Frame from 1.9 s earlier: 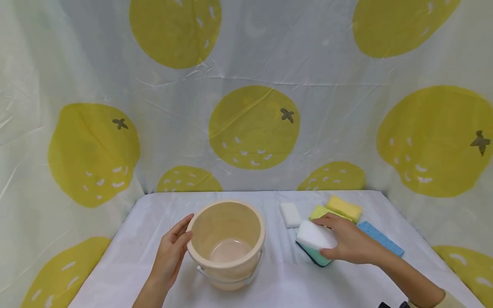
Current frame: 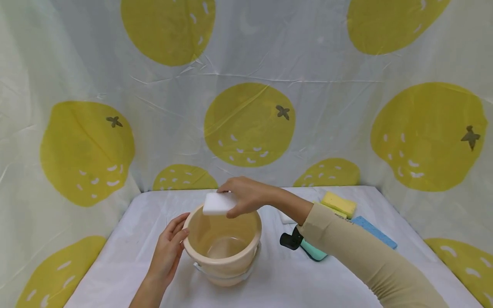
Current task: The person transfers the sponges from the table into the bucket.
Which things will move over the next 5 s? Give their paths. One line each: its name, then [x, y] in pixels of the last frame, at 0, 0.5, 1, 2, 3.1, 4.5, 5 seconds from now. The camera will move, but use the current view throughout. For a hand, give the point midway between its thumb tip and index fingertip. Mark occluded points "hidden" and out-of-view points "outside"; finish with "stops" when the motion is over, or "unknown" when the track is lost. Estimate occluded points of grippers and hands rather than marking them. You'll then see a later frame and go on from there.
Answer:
white rectangular sponge: [222, 204] [226, 251] stops
right hand: [227, 204] [227, 204] [236, 200] [272, 198] [306, 206] [312, 237] [312, 239]

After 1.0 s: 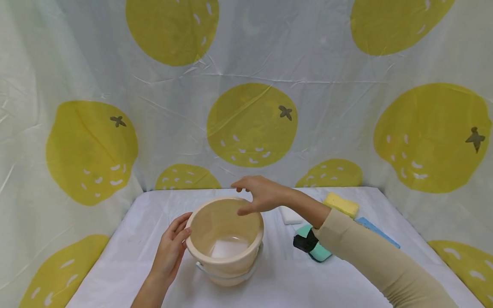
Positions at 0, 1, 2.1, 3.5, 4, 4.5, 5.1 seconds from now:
green scouring sponge: [316, 244] [316, 244] [316, 244] [316, 244] [315, 244] [315, 237] [315, 224]
right hand: [239, 200] [275, 199] [309, 206] [314, 238] [314, 240] [315, 233] [317, 220]

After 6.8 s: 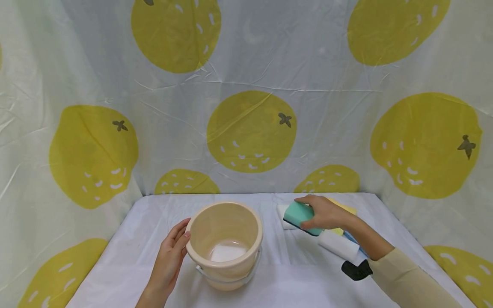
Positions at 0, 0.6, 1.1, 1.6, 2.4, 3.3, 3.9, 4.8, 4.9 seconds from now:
green scouring sponge: [303, 218] [295, 212] [287, 205] [269, 202] [233, 211] [227, 234] [222, 251] stops
right hand: [303, 215] [294, 208] [287, 200] [267, 199] [230, 208] [223, 211] [227, 212] [237, 211] [239, 211]

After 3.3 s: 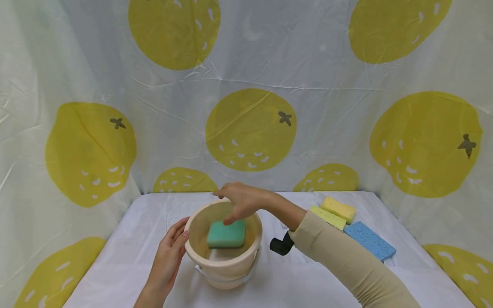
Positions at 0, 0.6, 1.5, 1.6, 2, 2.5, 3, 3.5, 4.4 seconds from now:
green scouring sponge: [226, 234] [222, 250] stops
right hand: [222, 210] [226, 211] [237, 211] [239, 210] [248, 207] [257, 206] [274, 207] [291, 207] [317, 213]

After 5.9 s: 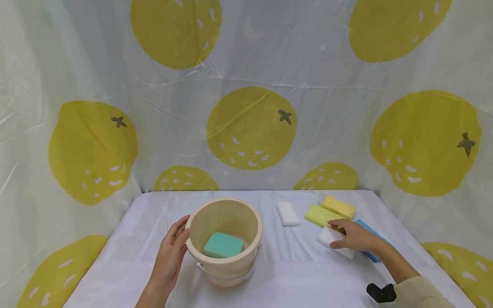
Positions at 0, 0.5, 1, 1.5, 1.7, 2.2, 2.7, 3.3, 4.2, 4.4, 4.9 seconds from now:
white rectangular sponge: [337, 242] [337, 242] [337, 241] [341, 238] [340, 235] [333, 227] [322, 216] [311, 205] [266, 203] [254, 206] [235, 210]
right hand: [335, 236] [334, 239] [335, 237] [337, 235] [336, 233] [329, 224] [318, 213] [307, 205] [263, 203] [251, 205] [231, 210]

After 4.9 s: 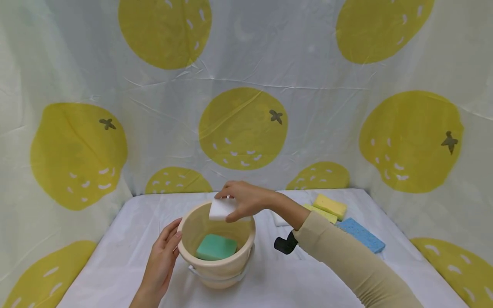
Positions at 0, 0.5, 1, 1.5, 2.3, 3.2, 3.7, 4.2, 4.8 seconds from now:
white rectangular sponge: [229, 210] [222, 212] [221, 238] stops
right hand: [225, 210] [219, 212] [218, 208] [228, 208] [251, 204] [272, 204] [283, 207] [293, 210] [308, 213]

